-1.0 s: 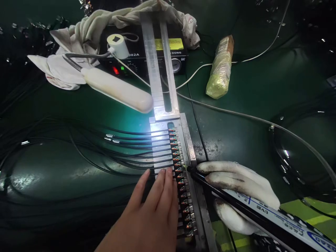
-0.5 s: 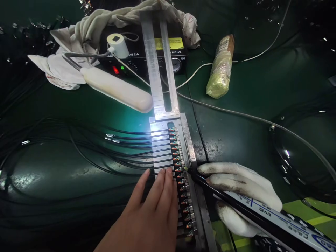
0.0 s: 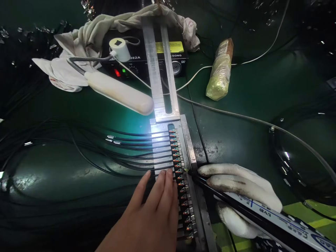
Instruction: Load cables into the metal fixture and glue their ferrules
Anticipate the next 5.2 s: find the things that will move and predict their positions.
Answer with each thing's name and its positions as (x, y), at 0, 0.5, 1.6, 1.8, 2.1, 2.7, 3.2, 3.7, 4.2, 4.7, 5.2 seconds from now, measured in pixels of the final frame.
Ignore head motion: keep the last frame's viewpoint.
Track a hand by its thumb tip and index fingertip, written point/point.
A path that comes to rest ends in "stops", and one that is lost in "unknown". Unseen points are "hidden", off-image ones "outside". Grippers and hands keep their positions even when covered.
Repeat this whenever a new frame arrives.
black glue dispenser syringe with white label: (262, 218) (262, 213) (268, 234) (270, 236) (271, 239) (272, 237) (266, 228) (267, 228) (270, 232) outside (273, 241)
left hand: (177, 220)/(179, 191) (179, 216)/(180, 189) (181, 224)/(179, 187) (180, 225)/(180, 186) (179, 225)/(179, 187) (179, 223)/(179, 186) (178, 222)/(179, 186) (178, 223)/(180, 187) (180, 223)/(179, 187) (177, 231)/(180, 196) (174, 237)/(181, 200)
right hand: (217, 201)/(210, 186) (212, 203)/(208, 181) (213, 213)/(210, 193) (214, 216)/(210, 195) (217, 216)/(212, 199) (217, 212)/(212, 196) (214, 211)/(212, 192) (213, 211)/(210, 190) (217, 214)/(212, 196) (236, 234)/(231, 212) (219, 220)/(215, 201)

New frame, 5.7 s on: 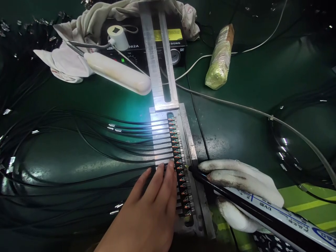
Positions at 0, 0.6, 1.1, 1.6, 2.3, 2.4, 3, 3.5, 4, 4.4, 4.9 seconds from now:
black glue dispenser syringe with white label: (262, 210) (261, 208) (259, 205) (261, 210) (266, 215) (274, 223) (269, 230) (267, 230) (265, 229) (263, 226) (261, 221)
left hand: (174, 210)/(180, 180) (174, 212)/(180, 181) (175, 209)/(180, 179) (177, 212)/(181, 180) (177, 213)/(180, 185) (177, 216)/(181, 188) (178, 219)/(182, 192) (176, 218)/(182, 192) (176, 217)/(181, 192) (178, 221)/(181, 194) (176, 218)/(181, 192)
right hand: (215, 199)/(210, 182) (216, 198)/(210, 181) (214, 192)/(208, 176) (213, 197)/(209, 179) (218, 199)/(212, 182) (226, 208)/(219, 188) (215, 207)/(210, 190) (215, 207)/(210, 190) (220, 209)/(211, 194) (219, 211)/(210, 193) (219, 206)/(211, 189)

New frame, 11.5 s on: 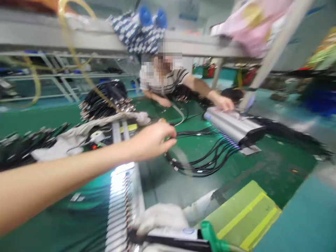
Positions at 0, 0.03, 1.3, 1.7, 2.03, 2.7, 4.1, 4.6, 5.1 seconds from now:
black glue dispenser syringe with white label: (176, 240) (176, 240) (158, 241) (157, 234) (156, 234) (158, 236) (156, 235) stops
translucent air hose: (181, 154) (195, 149) (186, 174) stops
left hand: (175, 145)/(175, 145) (171, 143)/(171, 143) outside/(120, 249) stops

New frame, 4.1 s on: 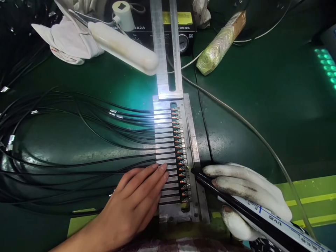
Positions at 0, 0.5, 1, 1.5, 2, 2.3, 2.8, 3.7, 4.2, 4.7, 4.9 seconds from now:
black glue dispenser syringe with white label: (258, 216) (256, 210) (261, 215) (263, 232) (262, 229) (264, 232) (264, 229) (264, 228) (276, 240) (267, 241) (266, 239)
left hand: (154, 192)/(169, 178) (155, 192)/(169, 177) (154, 193)/(170, 179) (162, 205)/(173, 187) (162, 203)/(172, 185) (162, 203)/(172, 186) (163, 202)/(173, 186) (162, 200)/(172, 184) (162, 202)/(172, 187) (162, 204)/(172, 193) (161, 203)/(172, 192)
right hand: (222, 200)/(216, 188) (220, 197)/(214, 183) (227, 204)/(222, 186) (222, 211)/(215, 197) (222, 210)/(215, 195) (227, 214)/(218, 200) (226, 211)/(217, 198) (226, 210)/(219, 198) (237, 223)/(226, 205) (225, 220)/(218, 205) (224, 218)/(217, 203)

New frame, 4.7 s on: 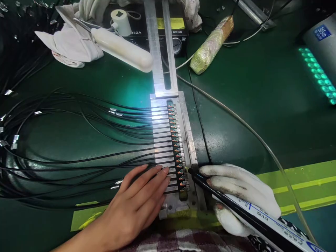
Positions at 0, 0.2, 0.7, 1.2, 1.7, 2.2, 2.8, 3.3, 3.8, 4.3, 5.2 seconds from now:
black glue dispenser syringe with white label: (252, 211) (251, 210) (252, 212) (250, 208) (255, 215) (257, 219) (258, 228) (260, 229) (261, 230) (260, 230) (268, 241)
left hand: (161, 195)/(170, 183) (160, 193)/(170, 182) (161, 194)/(171, 182) (160, 194)/(170, 183) (161, 193)/(171, 182) (161, 194)/(171, 183) (161, 198)/(173, 189) (161, 199)/(172, 190) (161, 199)/(173, 190) (161, 198)/(172, 188) (159, 203)/(173, 193)
right hand: (216, 199)/(210, 187) (216, 197)/(210, 185) (221, 201)/(212, 191) (220, 196)/(211, 186) (225, 203)/(212, 192) (223, 203)/(213, 191) (223, 210)/(212, 196) (224, 211)/(214, 200) (225, 213)/(214, 201) (226, 212)/(214, 201) (235, 228)/(220, 205)

